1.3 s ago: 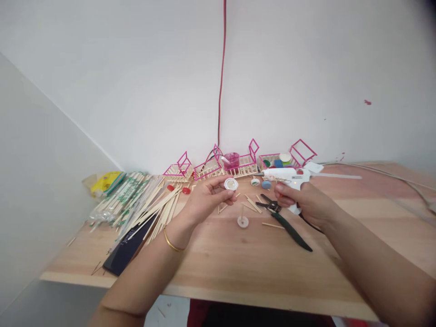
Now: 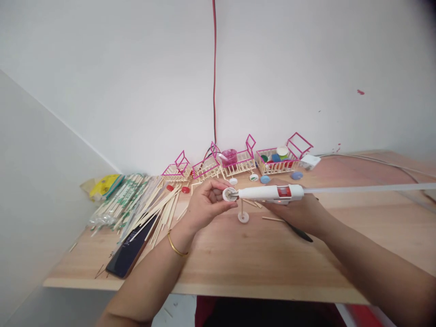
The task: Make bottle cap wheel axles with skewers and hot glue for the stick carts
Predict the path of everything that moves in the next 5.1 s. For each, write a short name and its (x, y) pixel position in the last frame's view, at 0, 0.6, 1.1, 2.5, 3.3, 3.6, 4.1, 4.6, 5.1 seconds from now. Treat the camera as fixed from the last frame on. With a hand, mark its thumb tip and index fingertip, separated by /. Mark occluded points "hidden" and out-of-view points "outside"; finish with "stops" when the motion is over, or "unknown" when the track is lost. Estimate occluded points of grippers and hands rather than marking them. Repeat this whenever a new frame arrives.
left hand: (237, 207)/(227, 192) (237, 207)/(227, 191) (238, 208)/(228, 193) (238, 208)/(229, 193) (237, 208)/(228, 192) (238, 208)/(229, 192) (235, 204)/(233, 191) (234, 203)/(236, 189) (233, 200)/(238, 188)

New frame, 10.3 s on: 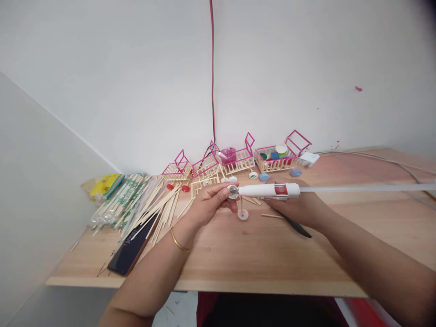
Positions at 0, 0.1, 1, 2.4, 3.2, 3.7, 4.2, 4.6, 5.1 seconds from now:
white bottle cap with printed code: (233, 192) (232, 192) (230, 190) (227, 186) (242, 194) stops
white hot glue gun: (269, 190) (269, 190) (269, 188) (279, 182) (286, 176) (285, 177) stops
left hand: (230, 192)/(239, 186) (229, 191)/(239, 186) (225, 186)/(235, 190) (225, 185)/(233, 181) (245, 201)/(252, 187) (245, 202)/(252, 189) (244, 201)/(249, 190) (245, 204)/(249, 189) (243, 202)/(244, 182)
right hand: (262, 195)/(275, 199) (263, 195)/(275, 199) (261, 195)/(268, 196) (265, 189)/(270, 186) (269, 184)/(271, 176) (268, 183)/(270, 177) stops

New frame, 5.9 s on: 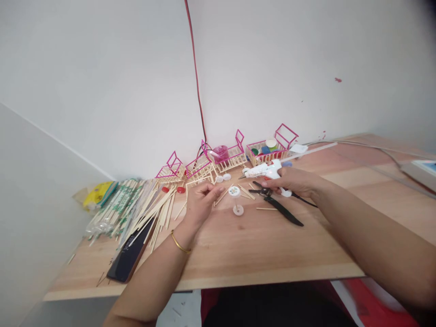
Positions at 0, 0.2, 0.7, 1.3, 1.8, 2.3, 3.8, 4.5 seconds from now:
white hot glue gun: (267, 171) (267, 177) (275, 179) (295, 204) stops
left hand: (223, 186)/(218, 199) (207, 177)/(219, 192) (205, 175)/(222, 182) (208, 185)/(235, 185) (221, 194)/(255, 199) (203, 176)/(216, 174) (240, 208)/(236, 197) (238, 202)/(240, 204)
right hand: (259, 183)/(273, 186) (263, 187)/(280, 190) (272, 188)/(294, 193) (254, 186)/(251, 179) (250, 203)/(241, 200) (260, 184)/(258, 187) (237, 183)/(230, 179) (235, 199)/(226, 187)

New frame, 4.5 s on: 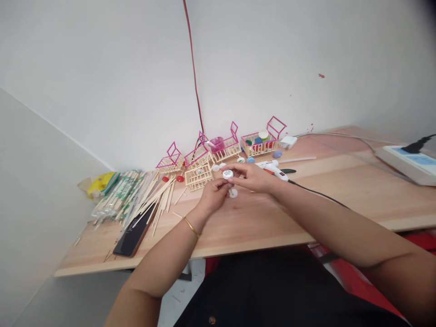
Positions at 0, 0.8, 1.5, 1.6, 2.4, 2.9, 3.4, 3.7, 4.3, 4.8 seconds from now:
right hand: (229, 180)/(221, 171) (228, 180)/(221, 172) (229, 180)/(220, 171) (229, 180)/(220, 171) (228, 182)/(222, 173) (232, 169)/(226, 161) (236, 188)/(232, 181) (235, 186)/(234, 187) (249, 168)/(254, 171) (255, 152)/(257, 156)

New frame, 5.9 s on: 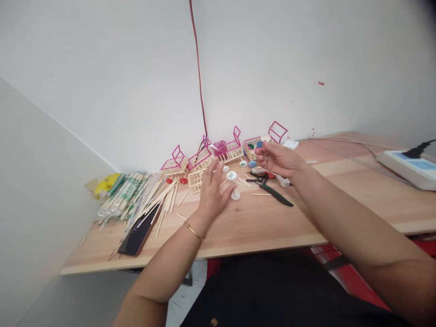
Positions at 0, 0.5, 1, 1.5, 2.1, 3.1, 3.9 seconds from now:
left hand: (235, 187)/(225, 163) (239, 191)/(242, 175) (238, 190)/(237, 172) (238, 188)/(228, 165) (238, 181)/(232, 164) (237, 182)/(228, 162) (236, 183)/(239, 185)
right hand: (262, 143)/(263, 148) (257, 149)/(261, 156) (255, 150)/(260, 159) (253, 152)/(258, 160) (243, 170)/(246, 172) (247, 161)/(248, 164) (233, 182)/(224, 173)

